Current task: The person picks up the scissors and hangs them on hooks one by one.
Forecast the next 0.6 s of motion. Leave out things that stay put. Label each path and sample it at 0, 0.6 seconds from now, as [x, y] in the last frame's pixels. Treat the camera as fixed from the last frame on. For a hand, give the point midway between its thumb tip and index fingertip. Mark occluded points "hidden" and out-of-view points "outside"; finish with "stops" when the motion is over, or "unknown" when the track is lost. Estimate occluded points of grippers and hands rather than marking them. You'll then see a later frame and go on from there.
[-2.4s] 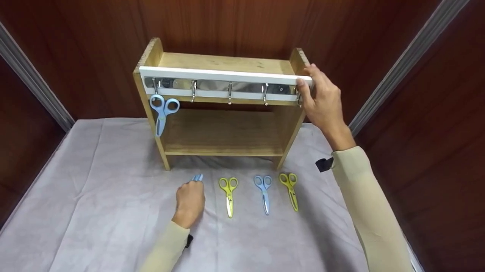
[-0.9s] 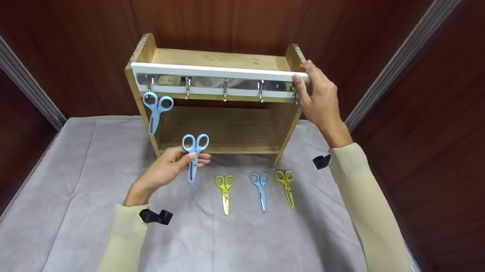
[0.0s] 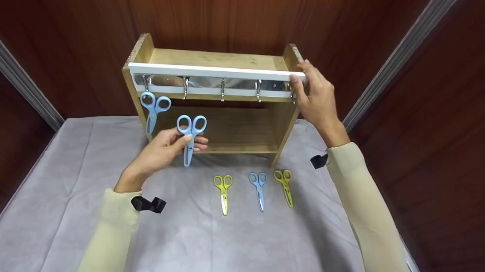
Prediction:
light blue scissors: [190, 137] [194, 128]
left hand: [202, 135] [206, 125]

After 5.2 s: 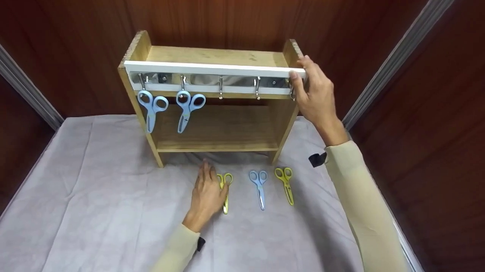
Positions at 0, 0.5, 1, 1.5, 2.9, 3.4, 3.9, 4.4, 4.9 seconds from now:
yellow scissors: [226, 190] [226, 190] [226, 187] [225, 187] [227, 184] [228, 169] [229, 148] [231, 132] [227, 119]
left hand: [223, 172] [225, 178] [223, 178] [227, 181] [233, 182] [235, 165] [238, 146] [240, 128] [236, 113]

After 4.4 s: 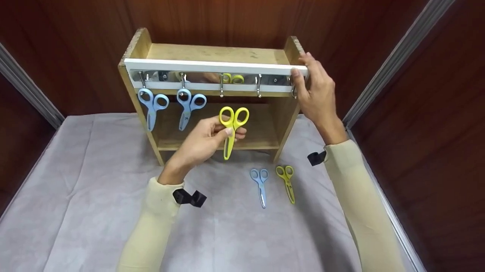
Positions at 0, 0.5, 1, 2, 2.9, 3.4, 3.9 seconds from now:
yellow scissors: [231, 130] [228, 117] [226, 115] [222, 111] stops
left hand: [240, 125] [236, 111] [234, 109] [230, 114] [208, 124] [183, 104] [163, 85]
right hand: [300, 62] [300, 61] [300, 61] [300, 61] [308, 62] [310, 86] [289, 122]

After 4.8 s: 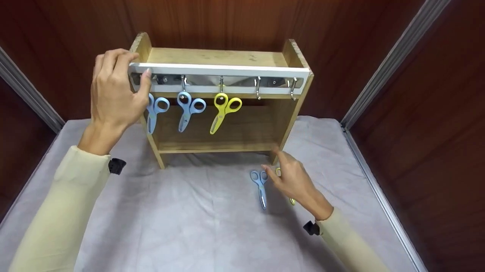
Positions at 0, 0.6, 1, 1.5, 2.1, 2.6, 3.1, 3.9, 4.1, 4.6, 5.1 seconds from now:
light blue scissors: [261, 187] [261, 187] [261, 187] [261, 187] [260, 184] [259, 184] [259, 184] [262, 172] [260, 170] [258, 159] [261, 147]
right hand: [271, 155] [266, 166] [262, 177] [262, 180] [265, 181] [264, 183] [264, 185] [267, 173] [262, 167] [258, 153] [260, 141]

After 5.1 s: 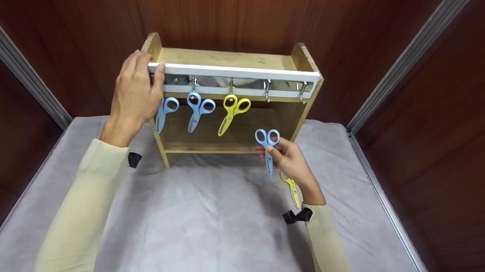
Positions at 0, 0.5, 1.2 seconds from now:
light blue scissors: [268, 149] [271, 136] [275, 118]
right hand: [267, 143] [269, 132] [274, 113]

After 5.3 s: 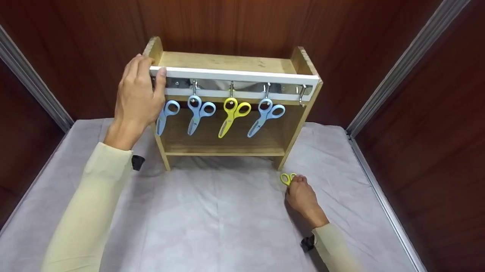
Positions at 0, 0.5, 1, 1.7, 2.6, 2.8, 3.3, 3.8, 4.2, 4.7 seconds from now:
yellow scissors: [291, 187] [291, 186] [292, 182] [292, 172] [288, 162] [289, 158] [293, 148] [301, 136] [306, 127] [308, 124]
right hand: [296, 183] [294, 185] [295, 184] [290, 168] [283, 156] [285, 151] [288, 141] [295, 129] [300, 119] [303, 116]

